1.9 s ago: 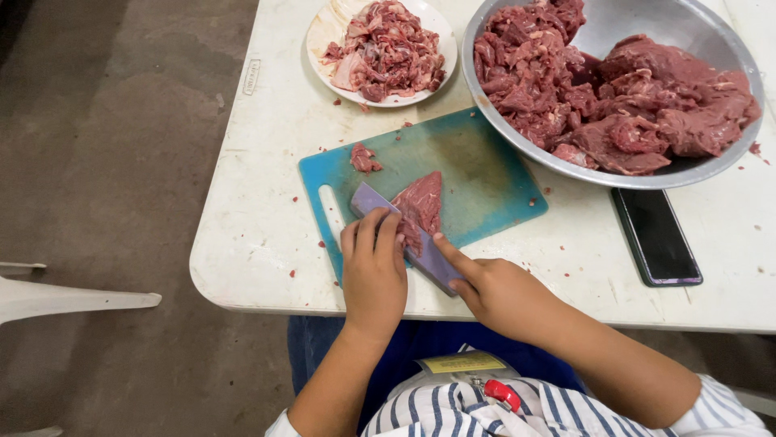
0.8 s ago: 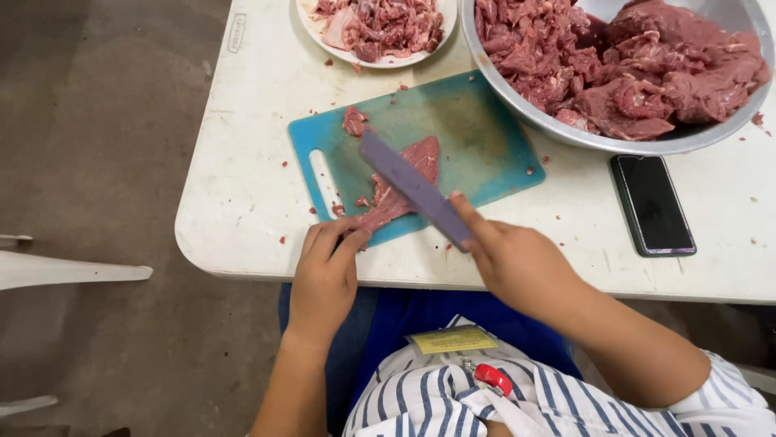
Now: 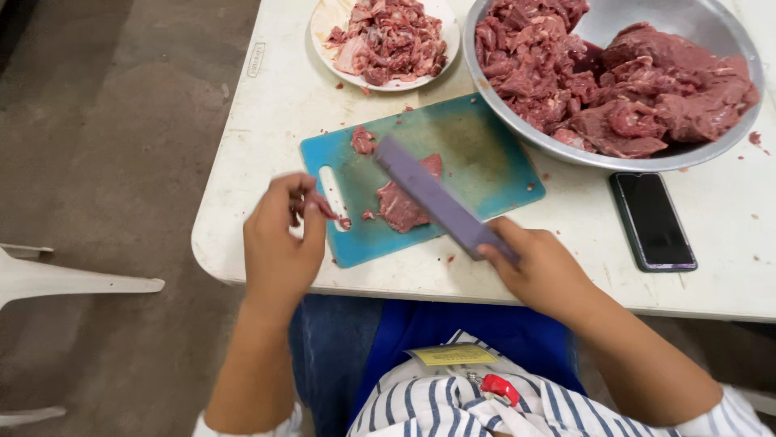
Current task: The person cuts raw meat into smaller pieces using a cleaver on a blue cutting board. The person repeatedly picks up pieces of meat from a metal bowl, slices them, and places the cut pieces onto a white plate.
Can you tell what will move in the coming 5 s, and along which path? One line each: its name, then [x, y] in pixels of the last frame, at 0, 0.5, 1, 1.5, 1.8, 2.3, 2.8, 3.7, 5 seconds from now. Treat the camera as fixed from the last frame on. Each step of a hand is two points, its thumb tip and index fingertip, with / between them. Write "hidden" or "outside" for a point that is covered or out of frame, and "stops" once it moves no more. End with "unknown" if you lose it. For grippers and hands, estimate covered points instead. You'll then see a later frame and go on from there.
purple cleaver: [455, 218] [491, 214] [435, 165] [454, 193] [441, 183] [464, 211] [426, 183] [431, 198] [418, 204]
triangular chunk of raw meat: [409, 197] [409, 197] [421, 200] [422, 204] [418, 199] [424, 197] [412, 194] [412, 198] [410, 192]
thin slice of raw meat: [318, 204] [340, 177] [360, 152] stops
left hand: [314, 202]/[315, 183] [376, 144]/[373, 126] [421, 214]/[418, 198] [423, 215]/[416, 207] [423, 217]/[417, 209] [420, 211]/[414, 206] [414, 213]/[412, 211] [411, 214]/[412, 215] [405, 218]/[409, 217]
right hand: [483, 253]/[483, 233] [509, 236]/[500, 222] [451, 184]/[460, 174] [476, 222]/[488, 212] [456, 206]/[471, 198] [486, 239]/[498, 231] [437, 203]/[452, 196] [444, 222]/[459, 214] [435, 227]/[443, 217]

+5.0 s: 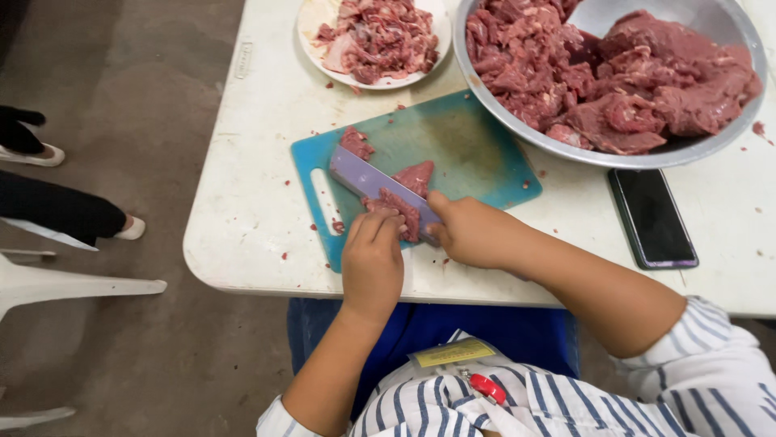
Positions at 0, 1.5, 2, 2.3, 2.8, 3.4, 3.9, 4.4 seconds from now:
purple cleaver: [412, 206] [432, 244] [401, 221] [465, 256] [509, 231] [528, 219] [503, 222] [451, 176]
triangular chunk of raw meat: [404, 194] [408, 202] [410, 195] [410, 195] [410, 195] [426, 202] [440, 197] [425, 200]
thin slice of raw meat: hidden [392, 244] [363, 242] [326, 210] [362, 152] [355, 151] stops
left hand: [398, 222]/[402, 221] [383, 252]/[391, 246] [348, 254]/[361, 247] [320, 200]/[324, 197] [349, 122]/[342, 116] [437, 198]/[424, 182] [432, 196]/[435, 182] [427, 208]/[429, 197]
right hand: [429, 230]/[438, 220] [467, 273]/[473, 274] [427, 248]/[435, 239] [496, 276]/[506, 275] [524, 253]/[518, 255] [540, 241]/[534, 243] [519, 243]/[510, 240] [459, 192]/[459, 194]

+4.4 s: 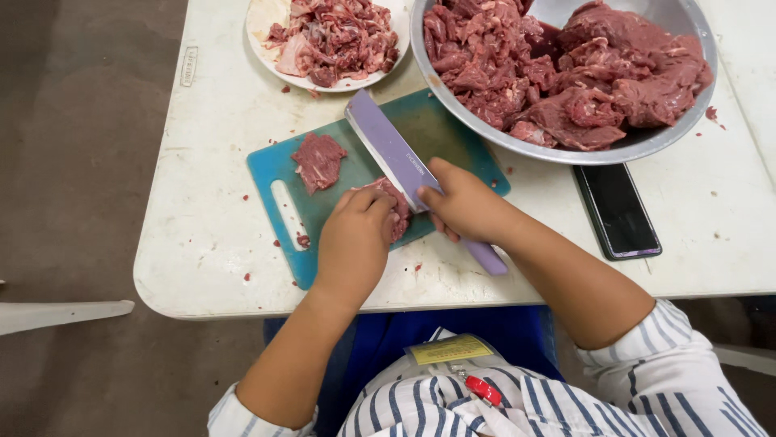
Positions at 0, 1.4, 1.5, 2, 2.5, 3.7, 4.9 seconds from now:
purple cleaver: [416, 180] [406, 212] [421, 229] [395, 210] [404, 219] [392, 220] [404, 238]
triangular chunk of raw meat: [390, 206] [370, 210] [377, 213] [364, 206] [370, 206] [377, 200] [375, 196]
left hand: [393, 214]/[394, 203] [375, 217]/[377, 213] [376, 218]/[378, 212] [372, 221]/[375, 218] [371, 224]/[375, 222] [375, 232]/[376, 214] [365, 231]/[352, 223]
right hand: [425, 196]/[425, 198] [415, 231]/[423, 232] [432, 249]/[441, 251] [403, 227]/[414, 228] [414, 238]/[424, 240] [402, 236]/[411, 237] [423, 259]/[433, 248]

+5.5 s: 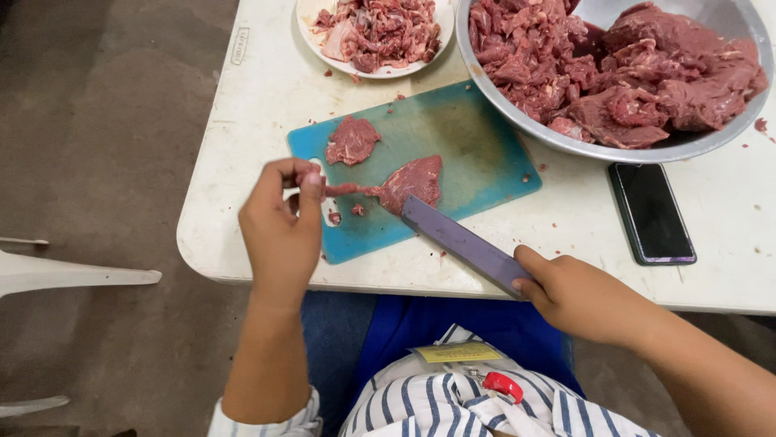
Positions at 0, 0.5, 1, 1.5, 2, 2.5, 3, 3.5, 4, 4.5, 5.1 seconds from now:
purple cleaver: [495, 263] [530, 244] [517, 227] [523, 231] [526, 230] [526, 228] [528, 227] [485, 217] [471, 206] [441, 178] [440, 199]
triangular chunk of raw meat: [413, 183] [413, 183] [413, 183] [413, 183] [413, 183] [413, 183] [449, 190] [434, 190] [425, 195] stops
thin slice of raw meat: [327, 191] [329, 116] [347, 144] stops
left hand: [309, 176]/[312, 171] [325, 95]/[333, 71] [353, 186]/[354, 186] [330, 218]/[319, 215] [350, 207]/[346, 192] [386, 174]/[383, 153] [430, 176]/[433, 140] [433, 206]/[430, 192] [428, 203]/[421, 198] [426, 204]/[422, 201] [418, 203]/[415, 205]
right hand: [523, 282]/[524, 275] [543, 267]/[563, 277] [533, 250]/[528, 250] [539, 254]/[533, 254] [541, 253]/[534, 252] [542, 252]/[533, 252] [544, 251]/[535, 250] [497, 231]/[490, 224] [477, 220]/[485, 226] [447, 193]/[449, 194] [445, 215]/[448, 219]

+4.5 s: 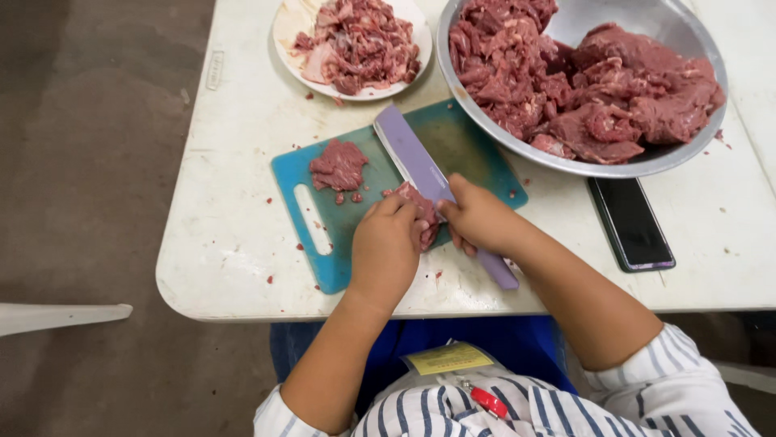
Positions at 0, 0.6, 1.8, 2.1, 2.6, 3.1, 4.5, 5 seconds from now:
purple cleaver: [436, 194] [437, 216] [427, 235] [423, 240] [441, 251] [397, 231] [513, 227] [514, 225]
triangular chunk of raw meat: [417, 214] [416, 211] [412, 204] [413, 207] [410, 214] [408, 208] [418, 207] [446, 213]
thin slice of raw meat: hidden hidden hidden [392, 225] [375, 229] [378, 239] [354, 159] [349, 163]
left hand: [423, 222]/[419, 219] [415, 221]/[413, 223] [408, 226]/[409, 229] [413, 228]/[384, 212] [382, 231]/[380, 228] [374, 238]/[376, 240] [349, 171]/[339, 149] [442, 219]/[435, 197]
right hand: [443, 210]/[445, 210] [443, 232]/[446, 235] [433, 257]/[440, 258] [435, 264]/[441, 259] [459, 282]/[462, 273] [424, 267]/[424, 255] [524, 253]/[515, 247] [529, 254]/[512, 238]

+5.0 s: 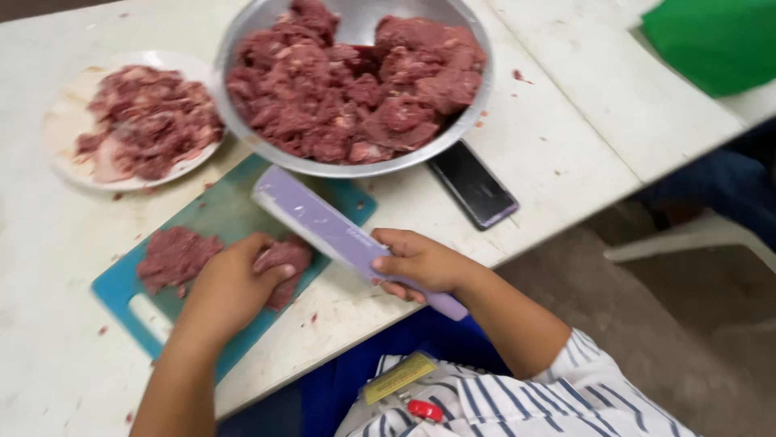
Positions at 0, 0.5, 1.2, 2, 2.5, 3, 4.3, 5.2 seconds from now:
purple cleaver: [352, 246] [340, 246] [331, 256] [291, 226] [293, 234] stops
triangular chunk of raw meat: [284, 266] [259, 258] [262, 262] [261, 258] [258, 261] stops
left hand: [282, 273]/[272, 252] [271, 285]/[263, 247] [266, 286]/[257, 267] [265, 272]/[257, 263] stops
right hand: [375, 266]/[357, 258] [363, 268]/[362, 269] [345, 275]/[342, 275] [306, 242]/[305, 241] [306, 252]/[304, 251] stops

